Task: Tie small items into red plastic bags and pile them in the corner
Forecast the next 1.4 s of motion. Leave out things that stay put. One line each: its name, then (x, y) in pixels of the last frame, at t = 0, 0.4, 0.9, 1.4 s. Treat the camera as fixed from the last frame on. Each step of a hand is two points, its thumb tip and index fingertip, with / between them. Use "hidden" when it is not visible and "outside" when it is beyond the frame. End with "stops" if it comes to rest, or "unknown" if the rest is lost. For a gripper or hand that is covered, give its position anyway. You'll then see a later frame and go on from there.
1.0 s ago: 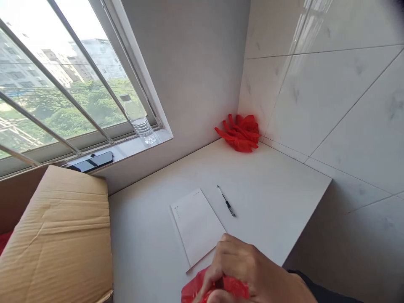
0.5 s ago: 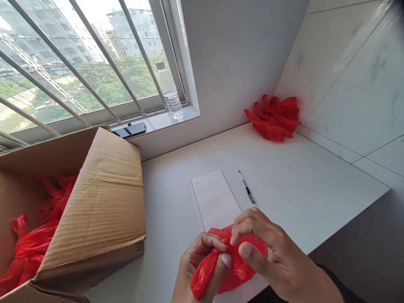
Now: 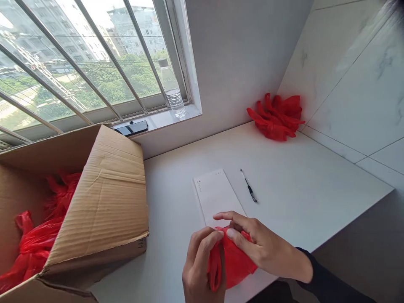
red plastic bag: (232, 259) (227, 254) (227, 253) (232, 249)
left hand: (212, 247)/(225, 237) (216, 250)/(221, 228) (218, 253)/(217, 228) unknown
right hand: (228, 231)/(216, 225) (228, 229)/(224, 234) (232, 222)/(229, 230) (255, 211)/(251, 207)

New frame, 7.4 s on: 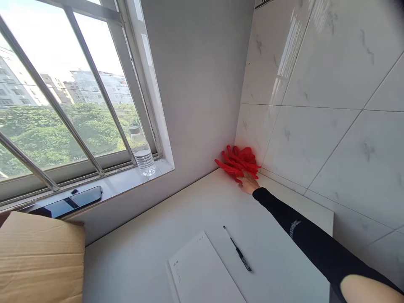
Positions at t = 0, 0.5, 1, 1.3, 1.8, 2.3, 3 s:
red plastic bag: (235, 172) (237, 190) outside outside outside outside outside
right hand: (236, 183)/(236, 178) (243, 193)/(243, 191) outside outside outside outside outside

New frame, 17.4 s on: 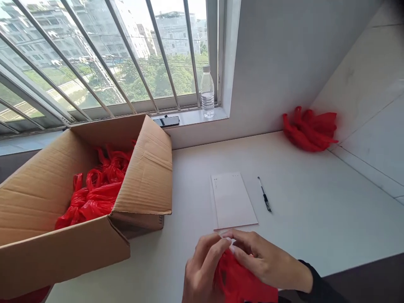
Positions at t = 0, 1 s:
red plastic bag: (243, 279) (240, 269)
left hand: (222, 256)/(232, 245) (223, 279)/(221, 247)
right hand: (228, 246)/(220, 248) (254, 250)/(243, 240)

